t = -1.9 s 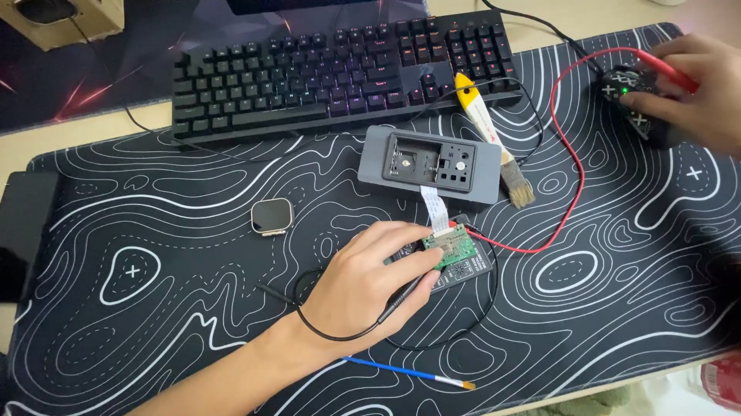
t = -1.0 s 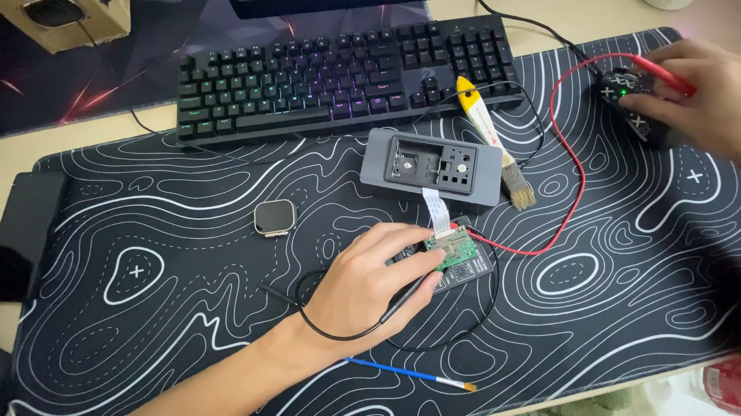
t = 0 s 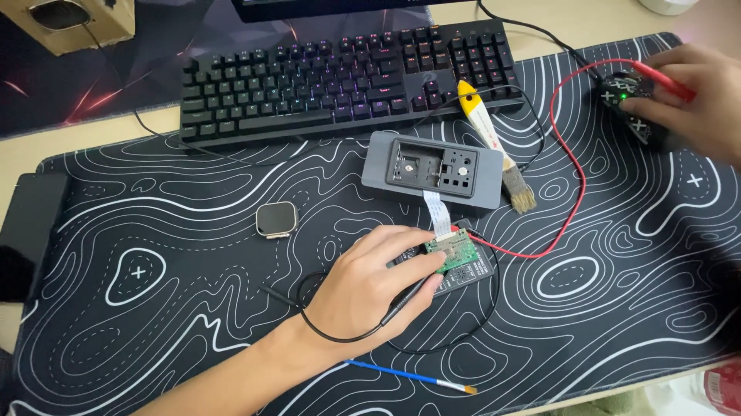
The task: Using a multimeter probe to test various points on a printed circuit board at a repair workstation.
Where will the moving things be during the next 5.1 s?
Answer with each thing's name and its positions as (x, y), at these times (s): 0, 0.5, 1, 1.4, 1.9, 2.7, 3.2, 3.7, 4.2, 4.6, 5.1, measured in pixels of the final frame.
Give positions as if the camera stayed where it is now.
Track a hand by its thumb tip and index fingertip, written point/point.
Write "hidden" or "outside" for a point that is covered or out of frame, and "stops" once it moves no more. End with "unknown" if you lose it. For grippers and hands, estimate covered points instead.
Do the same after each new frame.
red multimeter probe: (665, 81) (665, 80) (665, 80) (668, 80) (670, 77) (668, 79) (666, 79) (665, 80) (669, 80) (642, 111) (634, 85)
right hand: (628, 106)/(678, 118) (629, 108)/(676, 116) (629, 107)/(680, 117) (631, 108)/(678, 115) (630, 105)/(678, 117) (631, 105)/(673, 115) (631, 102)/(675, 114) (629, 102)/(671, 113) (630, 96)/(671, 111) (623, 122)/(613, 137) (611, 121)/(658, 119)

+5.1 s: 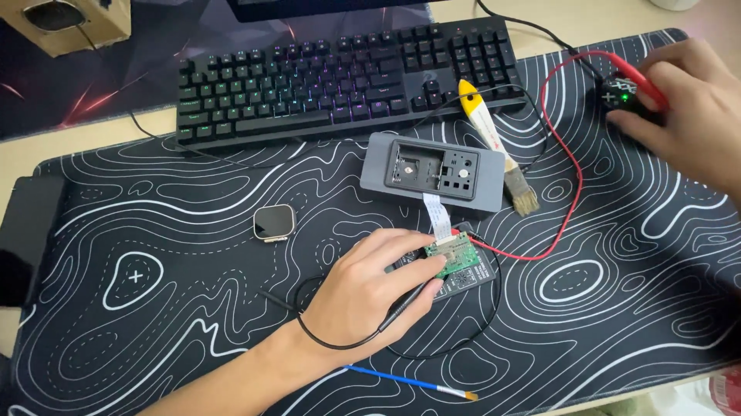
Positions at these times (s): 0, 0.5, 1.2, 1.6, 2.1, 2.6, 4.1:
red multimeter probe: (640, 81) (648, 77) (649, 78) (589, 114) (495, 247) (498, 237) (524, 250)
right hand: (617, 117)/(665, 115) (638, 113)/(660, 96) (642, 114)/(660, 101) (622, 123)/(594, 151) (473, 269)/(460, 254) (473, 255)/(462, 242) (488, 250)/(491, 248)

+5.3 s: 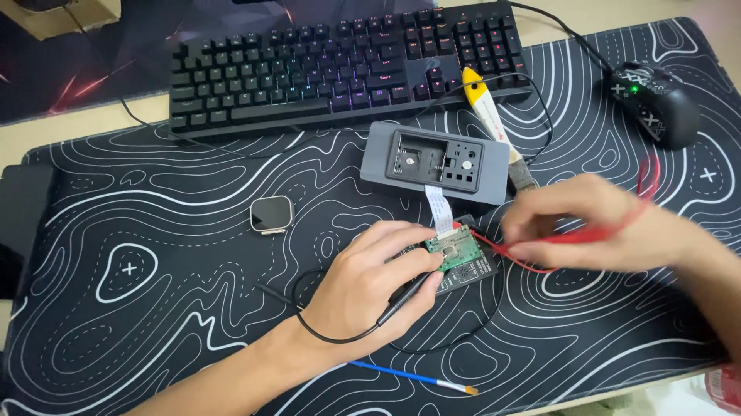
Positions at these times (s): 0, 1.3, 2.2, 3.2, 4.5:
red multimeter probe: (562, 238) (667, 74) (541, 222) (510, 257) (517, 240)
right hand: (514, 259)/(516, 257) (638, 104)/(669, 88) (521, 249)/(506, 241) (487, 272)/(467, 259) (492, 255)/(475, 245)

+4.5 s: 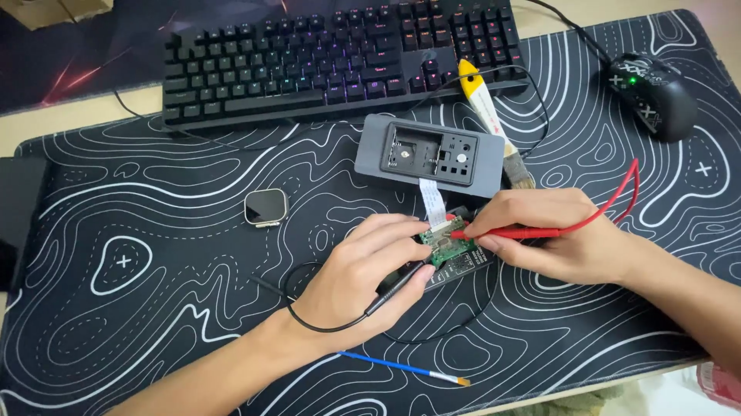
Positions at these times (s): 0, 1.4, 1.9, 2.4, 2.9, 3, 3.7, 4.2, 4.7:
red multimeter probe: (509, 233) (501, 251) (499, 237) (494, 239) (492, 238) (491, 237) (492, 230) (494, 227) (497, 235)
black multimeter probe: (391, 290) (380, 276) stops
right hand: (484, 248)/(468, 238) (480, 267)/(462, 264) (476, 246)/(456, 241) (474, 250)/(457, 241) (469, 256)/(452, 239) (470, 254)/(451, 237) (472, 243)/(456, 230) (469, 240)/(455, 229) (472, 249)/(454, 229)

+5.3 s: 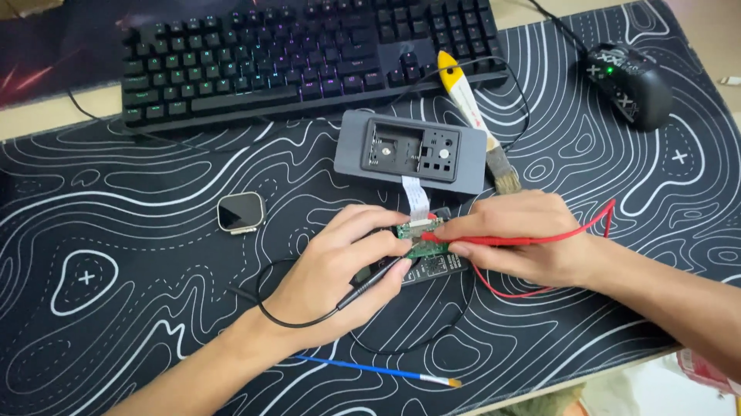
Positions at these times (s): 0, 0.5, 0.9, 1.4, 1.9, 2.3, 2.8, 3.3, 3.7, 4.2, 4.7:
red multimeter probe: (479, 240) (483, 240) (488, 237) outside outside outside (524, 145) (479, 213) (481, 224) stops
right hand: (451, 254)/(436, 235) (456, 247)/(447, 238) (459, 238)/(451, 240) outside outside outside (499, 149)/(498, 180) (456, 232)/(447, 228) (455, 242)/(450, 241) (455, 240)/(447, 237) (453, 239)/(444, 236)

